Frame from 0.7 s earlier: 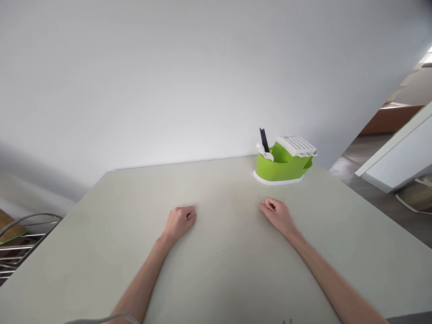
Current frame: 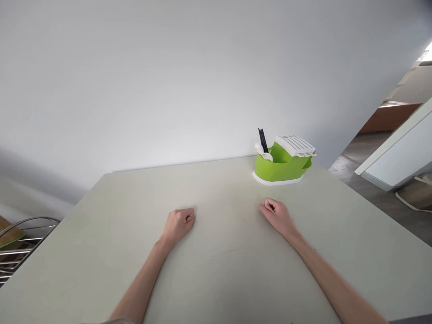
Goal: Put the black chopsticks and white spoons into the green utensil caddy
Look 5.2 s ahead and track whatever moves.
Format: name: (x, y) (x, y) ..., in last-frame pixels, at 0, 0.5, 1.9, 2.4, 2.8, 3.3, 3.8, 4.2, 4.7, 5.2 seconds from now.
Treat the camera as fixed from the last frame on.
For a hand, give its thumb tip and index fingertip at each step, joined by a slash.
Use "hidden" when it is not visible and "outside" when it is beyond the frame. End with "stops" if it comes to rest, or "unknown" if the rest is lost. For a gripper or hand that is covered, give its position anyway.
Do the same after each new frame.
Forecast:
green utensil caddy: (283, 163) (283, 163) (283, 163) (283, 163) (269, 171) (231, 193) stops
bunch of black chopsticks: (263, 141) (263, 141) (263, 141) (263, 141) (263, 141) (263, 141) (263, 141) (263, 141) (263, 141) (205, 174)
left hand: (188, 220)/(184, 220) (188, 219)/(184, 220) (188, 220)/(185, 221) (189, 220)/(185, 221) (189, 219)/(185, 220) (189, 219)/(185, 220) (190, 220)/(184, 220) (184, 204)/(174, 209) (191, 139)/(186, 144) (216, 143)/(210, 148)
right hand: (262, 207)/(274, 210) (261, 207)/(275, 211) (287, 187)/(305, 171) (290, 182)/(297, 171) (276, 192)/(281, 182) (245, 213)/(244, 206) (248, 217)/(243, 201) (257, 211)/(263, 200) (263, 205)/(270, 199) (264, 204)/(269, 199)

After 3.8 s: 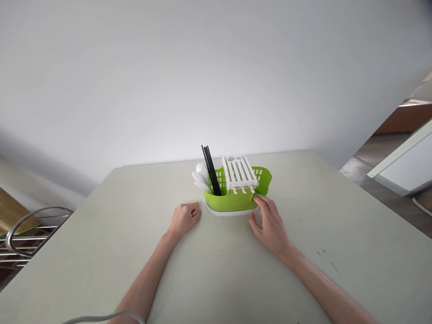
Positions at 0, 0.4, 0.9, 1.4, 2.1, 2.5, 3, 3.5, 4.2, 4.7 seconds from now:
bunch of black chopsticks: (212, 172) (212, 172) (212, 172) (220, 171) (224, 178) (122, 209) (121, 255) (123, 289) (124, 284) (127, 287)
left hand: (195, 214)/(190, 214) (191, 198)/(180, 203) (200, 134)/(194, 139) (225, 137)/(218, 143) (193, 133)/(193, 158) (122, 152)/(121, 170) (116, 195)/(105, 220) (155, 205)/(143, 217) (140, 218)/(136, 209) (122, 233)/(121, 219)
right hand: (254, 213)/(250, 197) (264, 208)/(271, 197) (270, 202)/(277, 197) (271, 202)/(276, 197) (267, 205)/(270, 199) (266, 206)/(269, 201) (267, 208)/(268, 203) (266, 208)/(266, 204) stops

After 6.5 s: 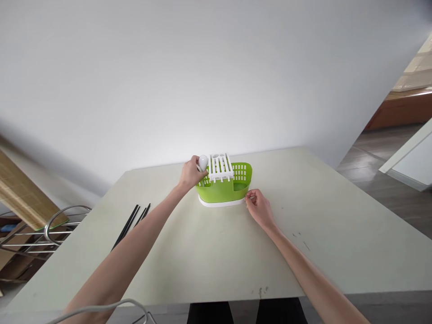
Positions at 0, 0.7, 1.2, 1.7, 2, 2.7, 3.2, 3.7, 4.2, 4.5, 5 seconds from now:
green utensil caddy: (223, 183) (223, 183) (223, 183) (223, 183) (223, 183) (223, 183) (223, 183) (223, 183) (214, 180) (185, 175) (163, 174)
bunch of white spoons: (202, 167) (193, 161) (165, 168) (155, 220) (155, 223) (156, 218) stops
left hand: (205, 172)/(202, 163) (198, 160)/(189, 153) (163, 156)/(160, 157) (168, 207)/(165, 200) (165, 209)/(165, 204) (170, 202)/(162, 199) (142, 181)/(148, 179) (228, 171)/(229, 161) (217, 177)/(215, 159) (187, 167)/(182, 154) (153, 170)/(154, 158)

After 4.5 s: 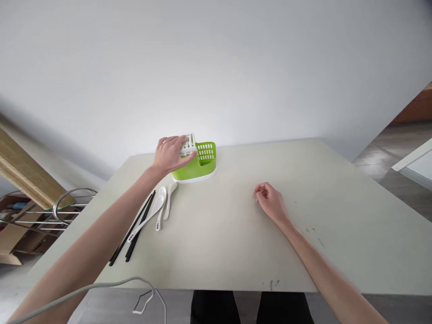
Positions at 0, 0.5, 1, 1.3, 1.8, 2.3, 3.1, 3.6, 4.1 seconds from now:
green utensil caddy: (192, 161) (168, 159) stops
left hand: (194, 153)/(189, 139) (158, 155)/(159, 142) (217, 188)/(220, 176) (231, 191)/(232, 192) (228, 188)/(228, 195) stops

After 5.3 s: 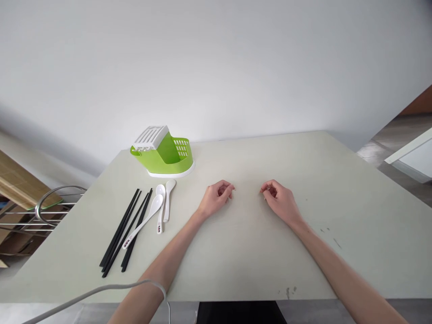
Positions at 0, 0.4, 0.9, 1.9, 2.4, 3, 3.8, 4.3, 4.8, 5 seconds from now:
bunch of black chopsticks: (126, 231) (126, 231) (125, 230) (114, 202) (155, 202) (217, 202) (217, 219) (219, 212) stops
left hand: (235, 186)/(234, 193) (164, 187)/(163, 191) (140, 217)/(127, 217) (120, 187)/(117, 190) unknown

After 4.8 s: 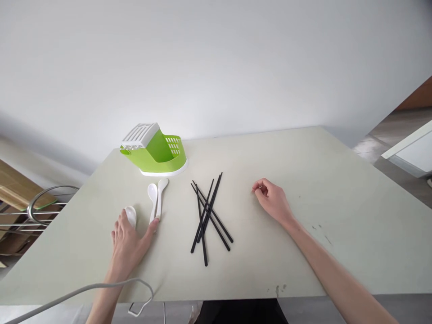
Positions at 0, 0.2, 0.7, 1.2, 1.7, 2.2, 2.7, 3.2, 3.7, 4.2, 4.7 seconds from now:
bunch of white spoons: (149, 208) (151, 206) (153, 202) (154, 198) (153, 196) (235, 194) (250, 204) (251, 200) (259, 207) (259, 202) (256, 205)
left hand: (157, 218)/(125, 209) (162, 213)/(135, 202) (160, 208)/(143, 194) (155, 210)/(154, 195) (160, 205)/(151, 191) (239, 203)/(233, 187) (267, 199)/(256, 190) (255, 193)/(247, 182) (257, 192)/(248, 190) (259, 203)/(246, 198) (191, 132)/(178, 122)
right hand: (257, 191)/(255, 192) (257, 191)/(254, 192) (258, 192)/(255, 192) (257, 191)/(254, 192) (258, 191)/(254, 191) (264, 181)/(260, 179) (261, 181)/(253, 176) (263, 185)/(252, 177) (262, 185)/(254, 176) (265, 183)/(257, 175) (272, 180)/(268, 173)

